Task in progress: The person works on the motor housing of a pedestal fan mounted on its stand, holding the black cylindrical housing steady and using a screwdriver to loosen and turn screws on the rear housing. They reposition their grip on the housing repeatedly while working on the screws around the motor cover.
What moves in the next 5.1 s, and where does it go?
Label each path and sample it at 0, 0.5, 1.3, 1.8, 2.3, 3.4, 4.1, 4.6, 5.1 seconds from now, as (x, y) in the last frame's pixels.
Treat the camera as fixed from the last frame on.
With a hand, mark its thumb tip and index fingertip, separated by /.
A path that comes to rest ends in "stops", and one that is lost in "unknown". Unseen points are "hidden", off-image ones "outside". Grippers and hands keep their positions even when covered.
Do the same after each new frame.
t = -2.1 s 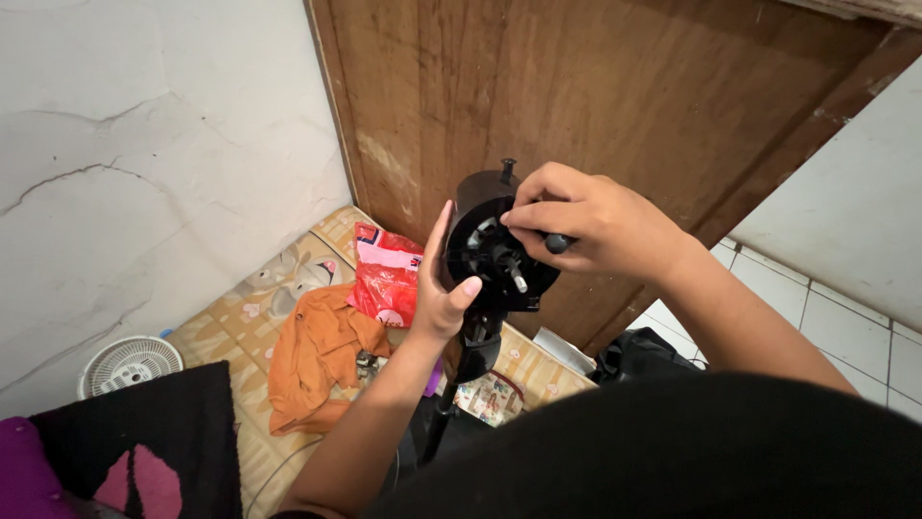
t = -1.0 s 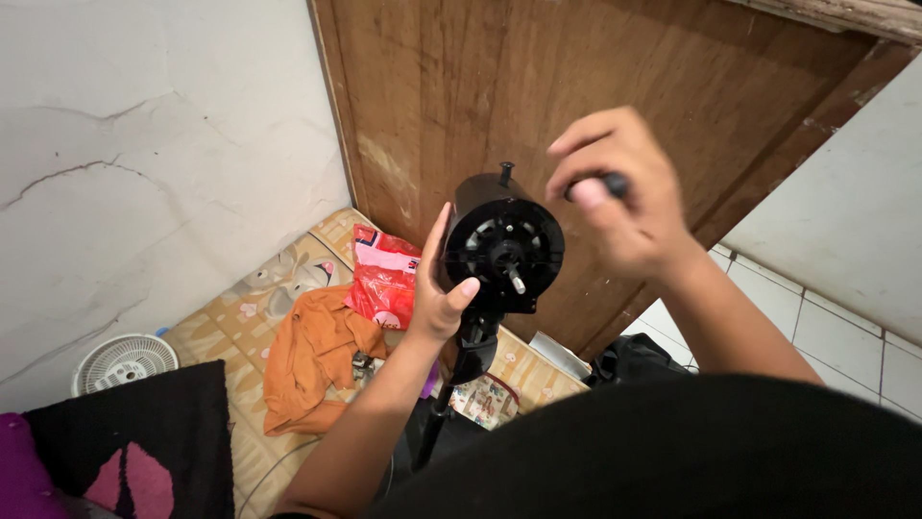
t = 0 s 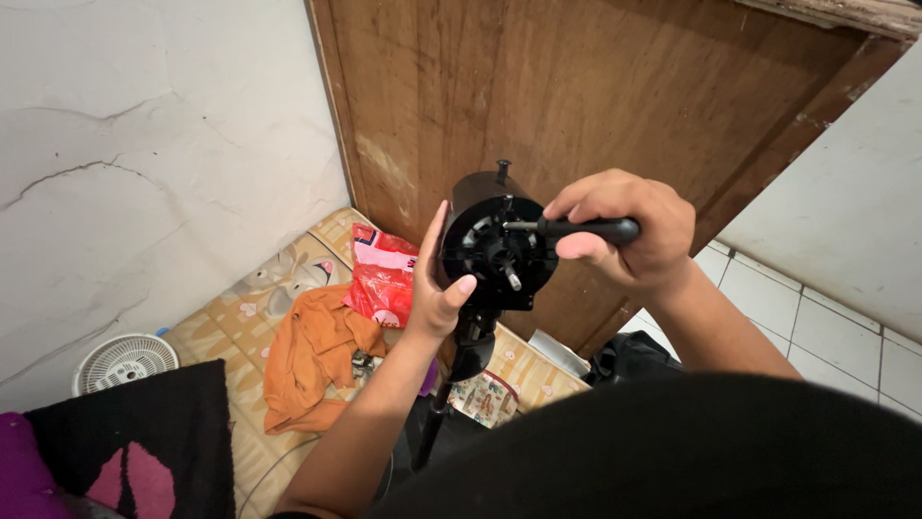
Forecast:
black pedestal fan motor housing: (497, 239) (488, 237) (495, 237) (492, 236) (492, 232) (485, 246) (414, 236) stops
black-handled screwdriver: (576, 229) (527, 240) (529, 249) (519, 234) (511, 246) (530, 296) (537, 231) (522, 314) (512, 368)
left hand: (471, 278)/(449, 203) (464, 272)/(442, 200) (473, 272)/(448, 199) (473, 270)/(447, 198) (473, 266)/(448, 196) (455, 288)/(433, 208) (342, 294)/(347, 259) (454, 381)/(449, 363) (468, 386)/(456, 355)
right hand: (554, 250)/(582, 215) (561, 263)/(528, 228) (518, 283)/(529, 261) (520, 269)/(524, 242) (520, 280)/(505, 253) (502, 317)/(560, 297) (510, 232)/(523, 192) (512, 353)/(522, 307) (487, 366)/(489, 357)

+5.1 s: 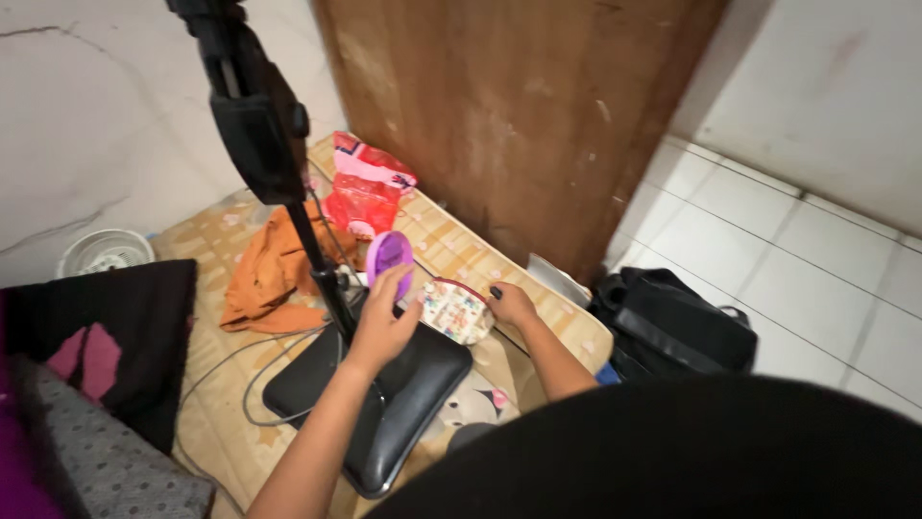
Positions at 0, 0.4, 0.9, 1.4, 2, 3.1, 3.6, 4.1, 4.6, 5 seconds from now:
black-handled screwdriver: (496, 293) (479, 294) (445, 195) outside outside outside (390, 20) (348, 82) (331, 44) (346, 50)
left hand: (425, 291)/(414, 255) (358, 313)/(362, 295) (186, 168)/(197, 159) outside (226, 8)/outside (314, 81)/outside (283, 105)/outside (290, 111)/outside (285, 105)/outside (278, 107)/(132, 17)
right hand: (465, 288)/(470, 280) (465, 289)/(472, 286) (413, 173)/(418, 168) outside outside outside outside (307, 30)/outside (297, 27)/outside (273, 22)/outside

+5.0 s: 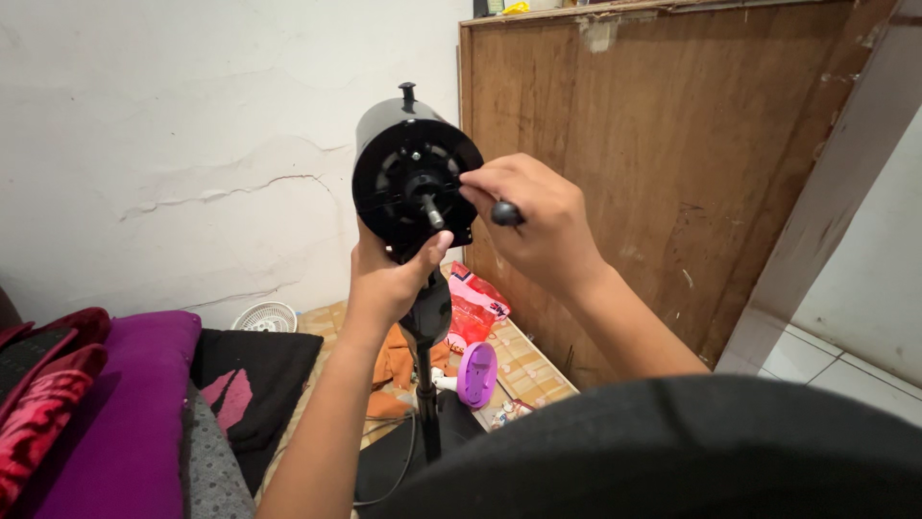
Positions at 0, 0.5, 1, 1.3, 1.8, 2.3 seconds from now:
black-handled screwdriver: (506, 213) (515, 232) (534, 244) (527, 239) (525, 235) (492, 241)
small silver screw: (460, 182) (468, 198) (478, 196) (470, 191) (469, 183) (453, 180)
left hand: (446, 238)/(385, 182) (439, 239)/(397, 199) (439, 243)/(403, 210) (432, 238)/(397, 205) (438, 236)/(401, 206) (449, 233)/(401, 193)
right hand: (469, 195)/(471, 178) (478, 202)/(476, 185) (490, 198)/(491, 184) (483, 191)/(486, 180) (482, 182)/(483, 174) (477, 197)/(465, 174)

